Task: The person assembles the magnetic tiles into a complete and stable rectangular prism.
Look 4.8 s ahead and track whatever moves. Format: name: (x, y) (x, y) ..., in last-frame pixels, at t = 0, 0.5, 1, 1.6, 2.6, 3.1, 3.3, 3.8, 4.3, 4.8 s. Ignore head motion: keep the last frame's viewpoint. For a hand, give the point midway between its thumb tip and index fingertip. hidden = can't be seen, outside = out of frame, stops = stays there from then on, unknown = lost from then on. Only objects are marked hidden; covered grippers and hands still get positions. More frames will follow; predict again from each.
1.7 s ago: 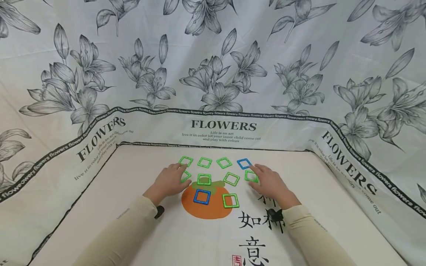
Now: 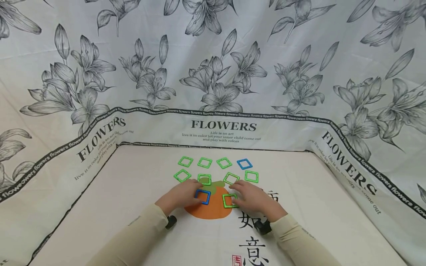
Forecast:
green square magnetic tile: (230, 201) (230, 201) (230, 201) (228, 200) (222, 199) stops
left hand: (210, 194) (213, 197) (213, 198) (214, 199) (217, 199) (217, 199) (217, 199) (216, 199) (216, 189) (216, 181)
right hand: (237, 193) (235, 198) (234, 200) (232, 200) (226, 199) stops

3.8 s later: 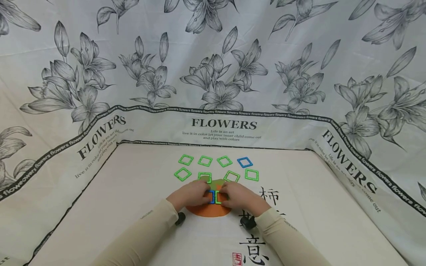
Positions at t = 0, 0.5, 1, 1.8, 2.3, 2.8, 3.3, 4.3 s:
green square magnetic tile: (205, 177) (205, 177) (205, 177) (209, 177) (209, 177) (207, 177) (206, 177) (196, 180)
left hand: (217, 197) (217, 187) (217, 179) (216, 182) (216, 180) (215, 178) (214, 177) (207, 181)

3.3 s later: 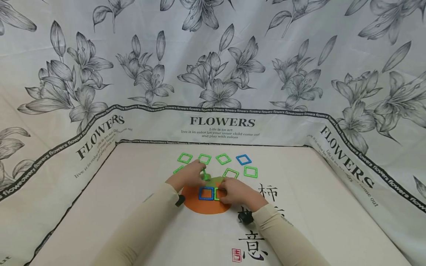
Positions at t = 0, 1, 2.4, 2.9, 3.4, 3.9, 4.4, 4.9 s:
green square magnetic tile: (204, 174) (195, 178) hidden (200, 185) stops

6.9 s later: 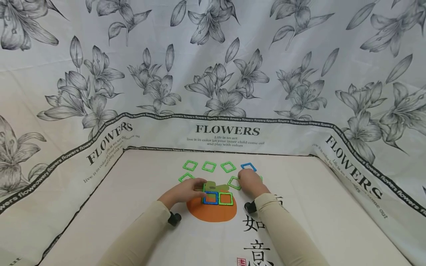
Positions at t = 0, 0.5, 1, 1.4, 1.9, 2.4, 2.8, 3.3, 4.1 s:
olive-green square magnetic tile: (236, 183) (237, 184) (238, 185) (236, 183) (226, 188) (221, 196) (215, 198) (213, 199) (211, 200)
right hand: (246, 180) (246, 179) (246, 179) (243, 179) (235, 184) (227, 191) (223, 194) (221, 196) (218, 196)

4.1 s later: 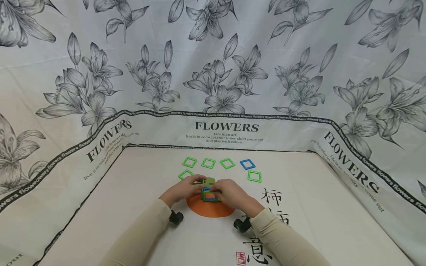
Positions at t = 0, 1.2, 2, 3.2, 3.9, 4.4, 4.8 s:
right hand: (218, 192) (217, 192) (220, 189) (244, 177) (254, 176) (259, 177) (259, 179)

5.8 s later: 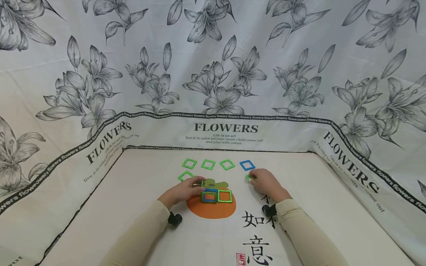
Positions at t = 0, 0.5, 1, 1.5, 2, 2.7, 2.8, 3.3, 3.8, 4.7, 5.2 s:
green square magnetic tile: (251, 178) (250, 180) (248, 183) (244, 187) (239, 193) (233, 199) (232, 199) (230, 200) (227, 199) stops
right hand: (256, 178) (254, 177) (253, 178) (250, 183) (245, 189) (238, 195) (238, 196) (235, 196) (233, 196) (230, 194) (229, 195)

